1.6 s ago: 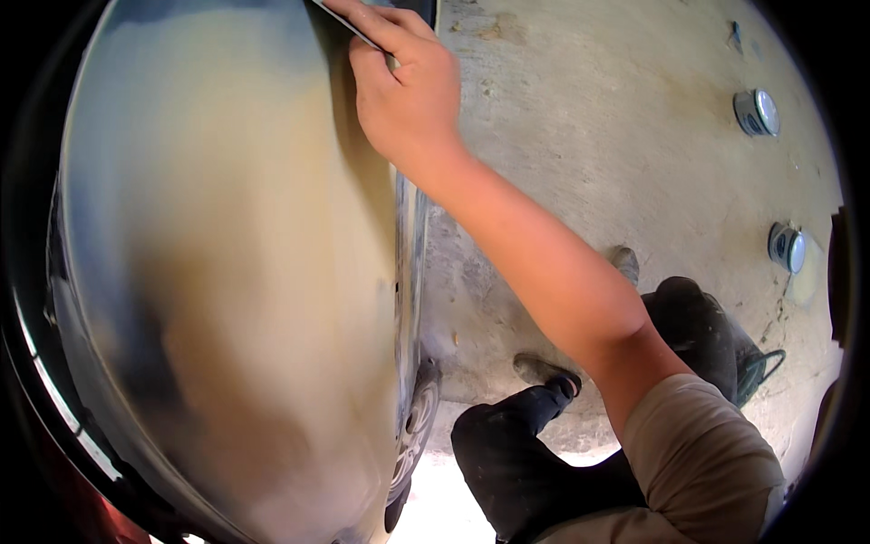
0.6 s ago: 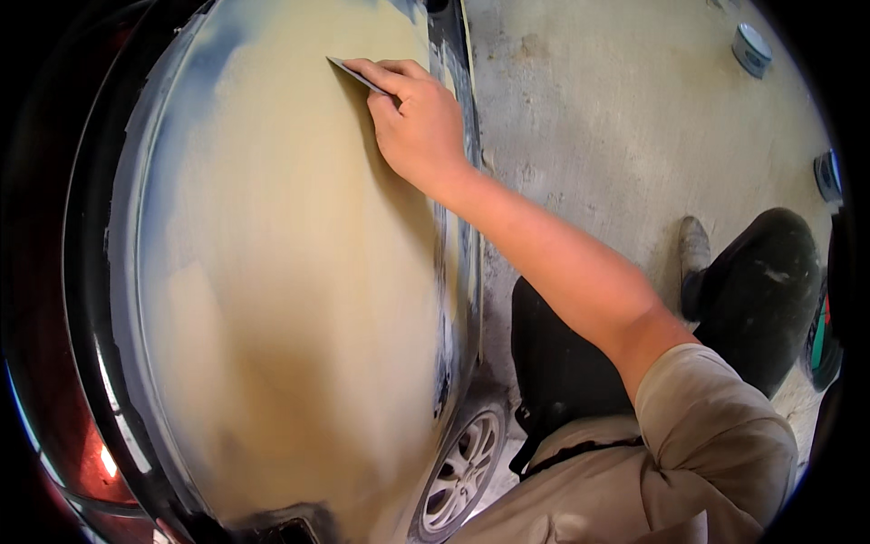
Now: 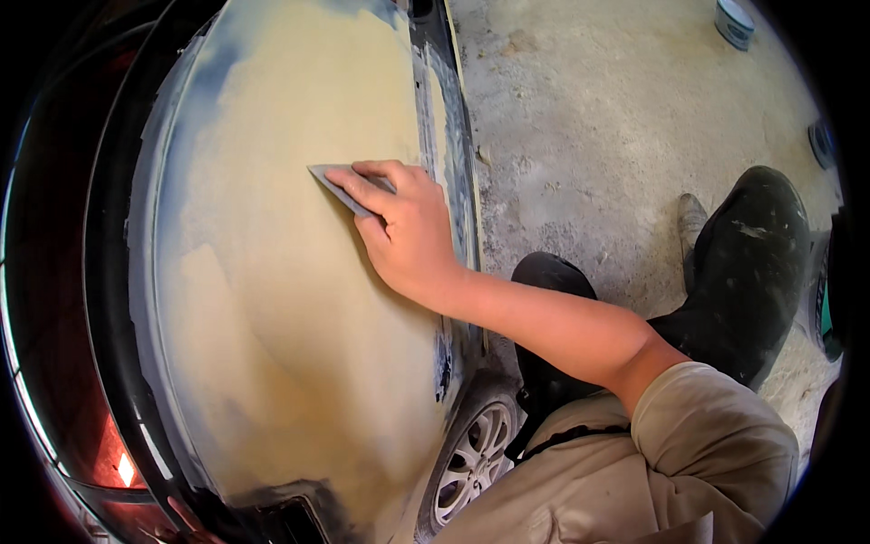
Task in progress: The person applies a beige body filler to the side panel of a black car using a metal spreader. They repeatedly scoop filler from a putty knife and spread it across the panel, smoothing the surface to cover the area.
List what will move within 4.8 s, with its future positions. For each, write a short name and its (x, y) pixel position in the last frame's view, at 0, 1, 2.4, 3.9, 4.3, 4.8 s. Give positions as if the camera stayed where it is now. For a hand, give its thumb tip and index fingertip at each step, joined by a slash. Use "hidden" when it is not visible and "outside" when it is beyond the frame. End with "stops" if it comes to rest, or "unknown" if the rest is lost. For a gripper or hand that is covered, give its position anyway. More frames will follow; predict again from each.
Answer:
metal filler spreader: (348, 188) (388, 380) (496, 40) (508, 344) (482, 94) outside
metal putty blade with mound of beige filler: hidden hidden hidden (487, 392) (436, 449) (413, 504)
left hand: outside/(155, 523) outside/(141, 540) outside (422, 444)/(421, 426) (385, 511)/(374, 488) outside/(371, 524)
right hand: (375, 210)/(341, 174) (405, 399)/(366, 383) (510, 32)/(494, 22) (569, 333)/(489, 355) (500, 76)/(481, 82) (405, 1)/outside

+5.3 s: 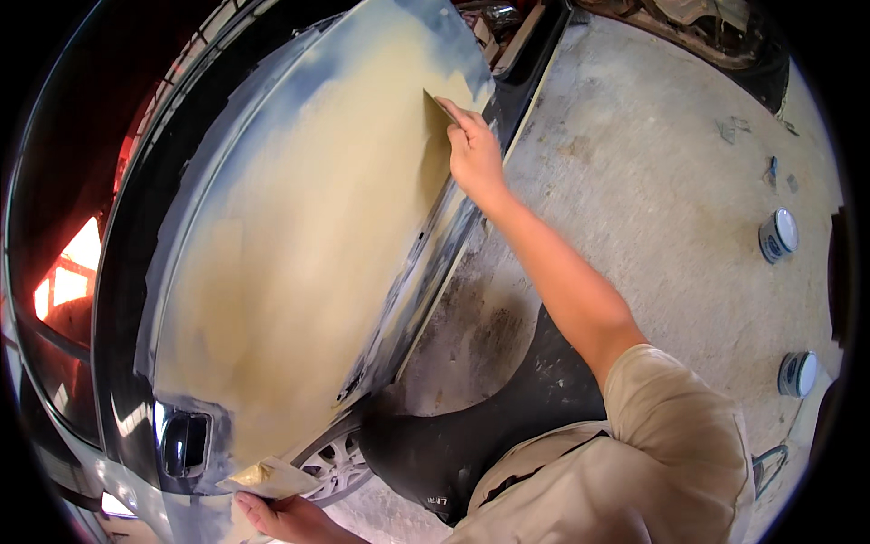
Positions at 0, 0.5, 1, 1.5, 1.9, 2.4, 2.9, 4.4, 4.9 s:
metal filler spreader: (443, 110) (369, 248) (327, 371) (319, 430) (347, 369) (391, 413) (516, 127) (353, 352) (336, 431)
metal putty blade with mound of beige filler: (272, 479) (281, 478) (284, 491) (288, 496) (321, 476) (357, 439) (299, 448) (305, 474) (302, 485)
left hand: (238, 497)/(240, 476) (249, 497)/(246, 478) (254, 507)/(251, 490) (257, 511)/(254, 493) (276, 489)/(277, 472) (298, 448)/(303, 435) (259, 461)/(256, 439) (263, 486)/(262, 462) (266, 496)/(264, 477)
right hand: (459, 127)/(445, 102) (392, 267)/(367, 236) (346, 390)/(314, 367) (336, 447)/(301, 434) (375, 366)/(351, 344) (422, 415)/(384, 411) (521, 125)/(517, 111) (368, 375)/(343, 353) (349, 447)/(322, 435)

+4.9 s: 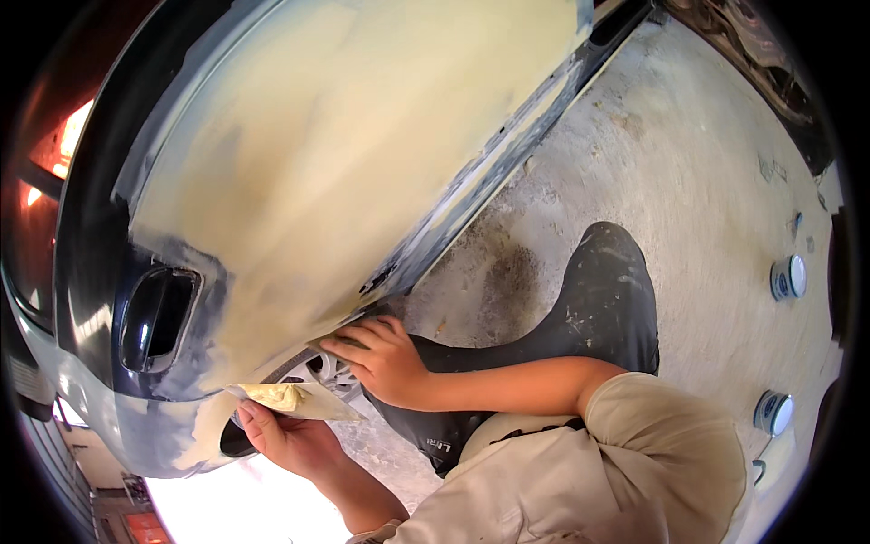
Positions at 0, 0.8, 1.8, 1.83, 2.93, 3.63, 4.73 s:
metal filler spreader: (347, 335) (499, 300) (494, 248) (489, 243) (598, 29) (590, 14) (556, 42)
metal putty blade with mound of beige filler: (296, 400) (425, 337) (348, 270) (350, 266) (265, 312) (269, 322) (276, 329)
left hand: (247, 411)/(248, 386) (347, 344)/(354, 325) (292, 361)/(291, 331) (292, 361)/(290, 330) (257, 356)/(225, 342) (259, 376)/(230, 360) (267, 383)/(238, 360)
right hand: (357, 358)/(330, 337) (518, 316)/(486, 306) (512, 276)/(478, 248) (506, 284)/(467, 260) (604, 42)/(600, 25) (592, 28)/(592, 10) (558, 63)/(561, 33)

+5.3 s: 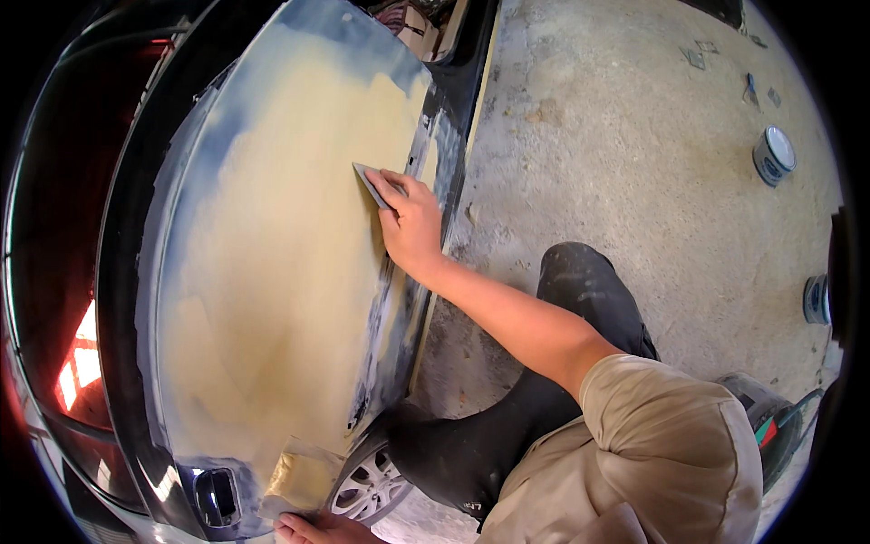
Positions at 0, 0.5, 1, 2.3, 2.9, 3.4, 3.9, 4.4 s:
metal filler spreader: (375, 185) (364, 245) (355, 310) (384, 406) (454, 69) (410, 68) (357, 260) (371, 411)
metal putty blade with mound of beige filler: (299, 481) (307, 484) (312, 490) (374, 431) (325, 478) (328, 487) (339, 479) (364, 465)
left hand: (306, 516)/(284, 506) (307, 518)/(287, 507) (308, 518)/(288, 519) (322, 450)/(317, 429) (286, 507)/(296, 494) (292, 514)/(301, 503) (300, 509)/(296, 490) (316, 489)/(316, 474)
right hand: (390, 208)/(372, 174) (380, 268)/(358, 234) (371, 328)/(346, 302) (427, 420)/(382, 424) (457, 68)/(452, 55) (422, 80)/(409, 62) (378, 279)/(351, 253) (384, 431)/(345, 414)

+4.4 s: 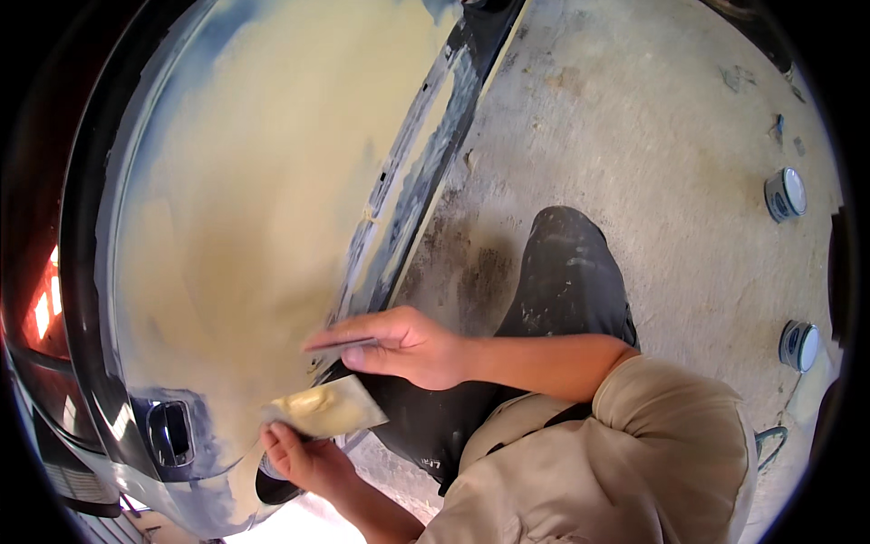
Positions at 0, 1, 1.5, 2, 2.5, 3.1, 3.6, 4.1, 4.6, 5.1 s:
metal filler spreader: (343, 348) (399, 182) (411, 205) (413, 261) (431, 352) (429, 366) (476, 104) (471, 4) outside (241, 337)
metal putty blade with mound of beige filler: (326, 408) (315, 430) (316, 426) (354, 397) (380, 410) (374, 447) (344, 457) (335, 445) (332, 454) (346, 463)
left hand: (273, 431)/(274, 414) (269, 451)/(263, 431) (268, 447)/(264, 428) (299, 417)/(297, 399) (325, 407)/(330, 390) (324, 430)/(333, 416) (300, 455)/(298, 432) (300, 441)/(295, 424) (290, 455)/(288, 431) (301, 458)/(303, 444)
right hand: (355, 372)/(314, 348) (407, 215)/(376, 214) (418, 238)/(392, 236) (445, 244)/(419, 227) (425, 340)/(424, 336) (399, 331)/(402, 334) (488, 92)/(486, 70) (477, 11)/outside outside (272, 355)/(231, 366)

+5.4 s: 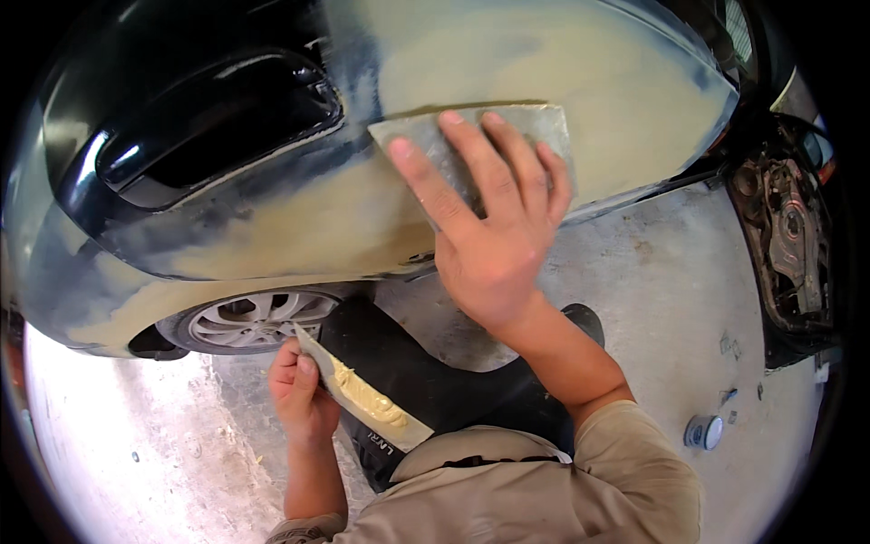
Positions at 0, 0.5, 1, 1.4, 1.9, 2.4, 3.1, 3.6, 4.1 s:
metal filler spreader: (473, 160) (463, 71) (449, 260) (509, 358) (556, 323) (498, 317) (223, 390) (174, 264) (177, 240)
metal putty blade with mound of beige filler: (363, 394) (348, 393) (359, 387) (433, 364) (576, 423) (351, 449) (166, 355) (70, 281) (72, 305)
left hand: (300, 361)/(314, 344) (287, 359)/(300, 346) (297, 354)/(310, 343) (369, 351)/(373, 337) (540, 394)/(543, 389) (298, 521)/(295, 498) (139, 406)/(142, 388) (38, 312)/(41, 288) (41, 312)/(39, 288)
right hand: (461, 195)/(415, 148) (474, 110)/(411, 54) (442, 287)/(410, 257) (517, 378)/(494, 352) (553, 315)/(503, 303) (526, 296)/(507, 274) (241, 427)/(201, 405) (185, 286)/(137, 252) (179, 259)/(142, 231)

